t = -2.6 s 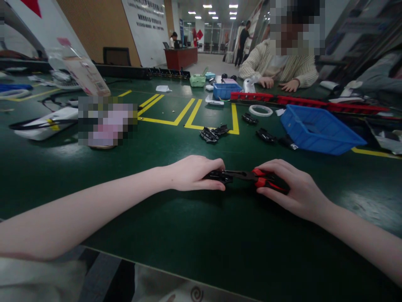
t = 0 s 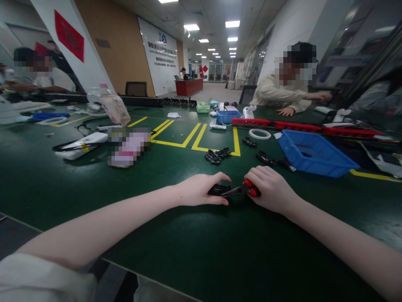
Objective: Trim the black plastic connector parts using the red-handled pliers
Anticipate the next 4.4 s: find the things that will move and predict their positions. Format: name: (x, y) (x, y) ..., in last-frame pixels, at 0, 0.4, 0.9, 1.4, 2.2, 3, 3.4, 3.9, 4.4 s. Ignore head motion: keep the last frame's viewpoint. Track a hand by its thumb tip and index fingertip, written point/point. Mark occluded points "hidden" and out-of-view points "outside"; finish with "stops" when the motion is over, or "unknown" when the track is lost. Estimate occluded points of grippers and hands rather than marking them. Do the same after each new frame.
red-handled pliers: (247, 189) (249, 186) (250, 184) (250, 186) (249, 186) (261, 180) (260, 180) (260, 182) (256, 185)
black plastic connector: (219, 191) (219, 191) (220, 191) (220, 191) (219, 192) (233, 183) (231, 182) (234, 184) (234, 185)
left hand: (228, 206)/(230, 183) (228, 204)/(228, 187) (227, 206)/(228, 188) (227, 205)/(229, 188) (228, 207)/(220, 193) (243, 195)/(229, 186) (241, 193)/(232, 182) (242, 194)/(231, 186) (243, 196)/(234, 184)
right hand: (251, 187)/(247, 184) (251, 184)/(248, 181) (251, 184)/(250, 181) (250, 186)/(250, 185) (250, 187)/(249, 187) (260, 181)/(259, 181) (260, 181)/(260, 181) (254, 184)/(258, 181) (256, 177)/(259, 183)

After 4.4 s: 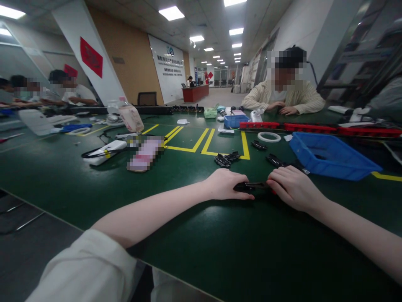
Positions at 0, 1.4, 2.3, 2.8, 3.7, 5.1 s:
red-handled pliers: (268, 188) (284, 187) (282, 192) (273, 201) stops
black plastic connector: (245, 188) (235, 184) (233, 186) (235, 191) stops
left hand: (255, 199)/(245, 187) (248, 197)/(243, 166) (244, 202)/(241, 170) (245, 209)/(249, 179) (245, 209)/(250, 180) (246, 209)/(251, 182)
right hand: (267, 181)/(271, 187) (292, 187)/(287, 173) (292, 204)/(294, 179) (283, 215)/(281, 191) (284, 219)/(283, 196) (285, 218)/(283, 197)

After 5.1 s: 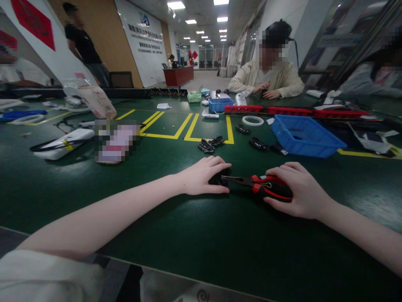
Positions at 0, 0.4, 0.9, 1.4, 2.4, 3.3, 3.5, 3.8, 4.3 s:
left hand: (228, 192)/(234, 166) (228, 193)/(233, 166) (228, 194)/(233, 167) (228, 193)/(233, 166) (229, 193)/(236, 169) (217, 188)/(224, 177) (218, 189)/(223, 176) (219, 189)/(218, 178) (220, 192)/(218, 178)

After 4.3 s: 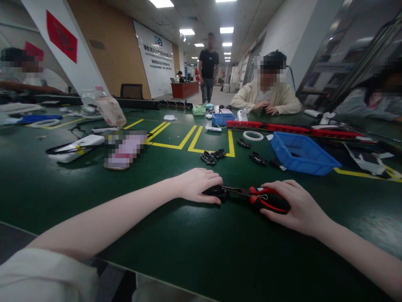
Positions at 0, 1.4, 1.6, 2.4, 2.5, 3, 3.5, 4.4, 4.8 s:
red-handled pliers: (254, 196) (263, 189) (263, 183) (258, 192) (258, 192) (263, 191) (259, 194) stops
left hand: (220, 204)/(219, 189) (219, 202)/(220, 190) (219, 200)/(225, 188) (218, 194)/(223, 186) (218, 195)/(223, 186) (222, 201)/(226, 189) (223, 202)/(229, 189) (222, 201)/(228, 192) (222, 199)/(228, 193)
right hand: (263, 209)/(261, 189) (271, 199)/(271, 177) (271, 190)/(273, 174) (264, 202)/(260, 177) (264, 201)/(261, 182) (270, 198)/(267, 176) (266, 202)/(263, 185) (268, 202)/(269, 185) (268, 203)/(265, 183)

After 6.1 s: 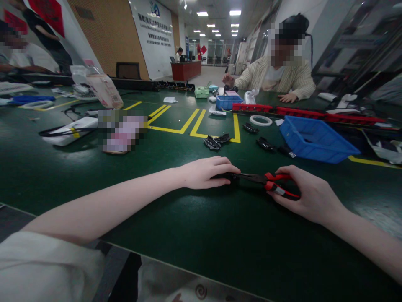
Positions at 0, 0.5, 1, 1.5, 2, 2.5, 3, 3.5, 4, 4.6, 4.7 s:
red-handled pliers: (269, 181) (269, 182) (271, 183) (269, 183) (270, 183) (269, 184) (273, 183) (271, 189) (269, 199) (270, 198) (267, 195)
black plastic connector: (227, 177) (227, 180) (229, 180) (226, 181) (228, 183) (225, 181) (224, 182) (226, 180) (227, 185) (229, 188) (226, 182)
left hand: (228, 183)/(239, 174) (229, 190)/(242, 166) (228, 187)/(243, 169) (228, 188)/(245, 169) (231, 194)/(247, 171) (231, 190)/(246, 172) (229, 197)/(240, 178) (244, 182)/(242, 187) (244, 191)/(241, 194) (247, 197)/(241, 192) (245, 191)/(241, 185)
right hand: (272, 191)/(275, 174) (271, 193)/(274, 175) (274, 194)/(275, 176) (272, 193)/(272, 176) (270, 194)/(272, 177) (272, 193)/(272, 175) (274, 190)/(280, 171) (276, 201)/(271, 177) (282, 201)/(275, 197) (276, 216)/(270, 183) (267, 214)/(265, 181)

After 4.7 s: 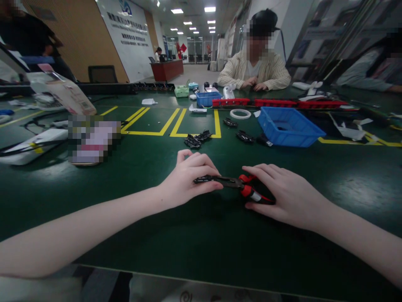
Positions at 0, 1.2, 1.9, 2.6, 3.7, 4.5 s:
red-handled pliers: (246, 185) (244, 179) stops
left hand: (221, 185)/(219, 180) (210, 187)/(216, 172) (208, 187)/(217, 176) (207, 190)/(219, 173) (214, 189)/(222, 166) (211, 193)/(221, 174)
right hand: (247, 204)/(242, 172) (246, 191)/(248, 171) (253, 185)/(252, 170) (250, 185)/(249, 169) (249, 187)/(248, 172) (249, 187)/(248, 174)

